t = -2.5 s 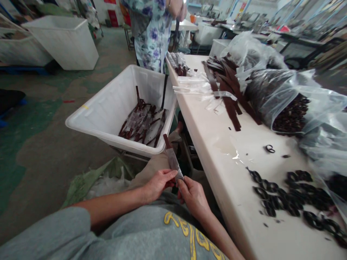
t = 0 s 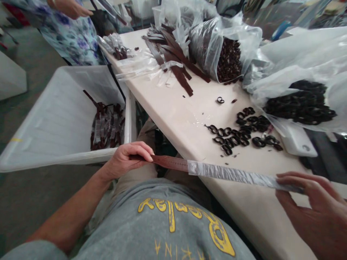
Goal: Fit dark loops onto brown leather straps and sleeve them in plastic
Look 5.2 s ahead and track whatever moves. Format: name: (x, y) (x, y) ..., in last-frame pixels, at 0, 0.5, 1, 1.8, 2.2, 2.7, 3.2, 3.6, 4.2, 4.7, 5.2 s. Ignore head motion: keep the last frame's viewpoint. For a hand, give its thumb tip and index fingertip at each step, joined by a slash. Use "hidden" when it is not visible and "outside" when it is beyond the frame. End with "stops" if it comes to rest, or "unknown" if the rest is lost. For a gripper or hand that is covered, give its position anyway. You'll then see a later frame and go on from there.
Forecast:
brown leather strap: (222, 173) (263, 188) (287, 200) (291, 208) (300, 191) (300, 186) (310, 160) (283, 169) (301, 176) (313, 177) outside
clear plastic sleeve: (239, 176) (287, 192) (306, 205) (331, 222) (323, 195) (318, 191) (321, 163) (295, 173) (309, 178) (318, 178) outside
small dark loop: (234, 101) (234, 101) (234, 101) (234, 101) (234, 101) (234, 101) (234, 101) (234, 101) (234, 101) (230, 109) (226, 122)
left hand: (151, 163)/(150, 163) (187, 178)/(189, 177) (207, 185)/(210, 186) (205, 176)/(206, 176) (220, 167)/(210, 174) (213, 163)/(205, 171) (209, 143)/(211, 145) (204, 138)/(203, 136) (208, 98)/(203, 101) (235, 104)/(239, 106) (230, 120)/(232, 109)
right hand: (279, 184)/(280, 179) outside (232, 193)/(229, 183) (239, 187)/(238, 190) (215, 175)/(219, 171) (219, 167)/(216, 167) (214, 144)/(218, 149) (216, 145)/(215, 150) (218, 153)/(218, 158) (218, 153)/(220, 156) (250, 136)/(248, 140)

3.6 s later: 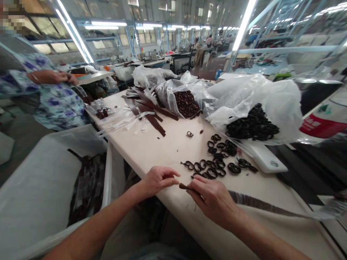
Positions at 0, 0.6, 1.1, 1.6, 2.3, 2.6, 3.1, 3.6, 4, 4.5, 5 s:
brown leather strap: (255, 204) (278, 206) (290, 202) (312, 197) (317, 210) (314, 208) (307, 224) (301, 239) (282, 237) (269, 228) (271, 233)
clear plastic sleeve: (266, 207) (285, 206) (294, 203) (316, 197) (317, 210) (313, 208) (305, 223) (304, 240) (293, 242) (286, 235) (295, 243)
small dark loop: (201, 131) (201, 131) (198, 142) (194, 158) (197, 173) (198, 182) (188, 180) (190, 188) (192, 192) (176, 186) (176, 186)
left hand: (178, 182)/(179, 178) (176, 138)/(174, 140) (203, 135)/(207, 135) (195, 158)/(194, 146) (201, 195)/(212, 180) (203, 189)/(198, 177) (187, 180)/(186, 175) (189, 189)/(188, 183) (191, 197)/(191, 189) (177, 187)/(175, 179) (176, 189)/(175, 180)
right hand: (190, 188)/(192, 194) (197, 195)/(199, 202) (197, 196)/(200, 199) (213, 172)/(214, 176) (204, 187)/(205, 190) (204, 186)/(206, 189) (196, 188)/(200, 188) (191, 194)/(196, 195) (190, 197)/(191, 197) (192, 205)/(196, 200) (193, 196)/(196, 202)

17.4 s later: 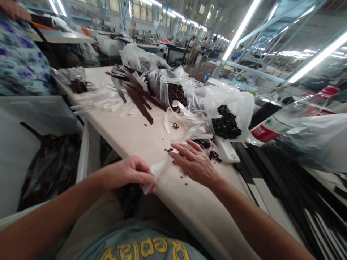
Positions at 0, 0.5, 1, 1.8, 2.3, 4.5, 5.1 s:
clear plastic sleeve: (156, 172) (115, 169) (77, 166) (89, 178) (90, 182) hidden hidden
brown leather strap: hidden hidden hidden hidden hidden (145, 96) (145, 86)
right hand: (178, 160)/(170, 156) (239, 151)/(236, 144) (194, 169)/(189, 165) (107, 183)/(119, 185) (116, 185)/(126, 187) (152, 105)/(155, 103) (146, 86)/(146, 90)

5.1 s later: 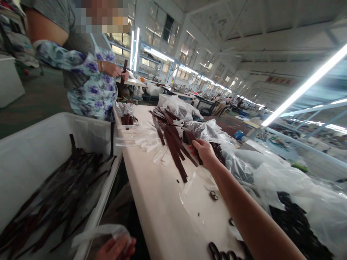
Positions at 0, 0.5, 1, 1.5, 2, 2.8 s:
clear plastic sleeve: hidden (132, 223) (143, 259) outside outside outside
brown leather strap: (191, 142) (203, 235) outside outside outside outside
right hand: (192, 142)/(190, 145) outside unknown

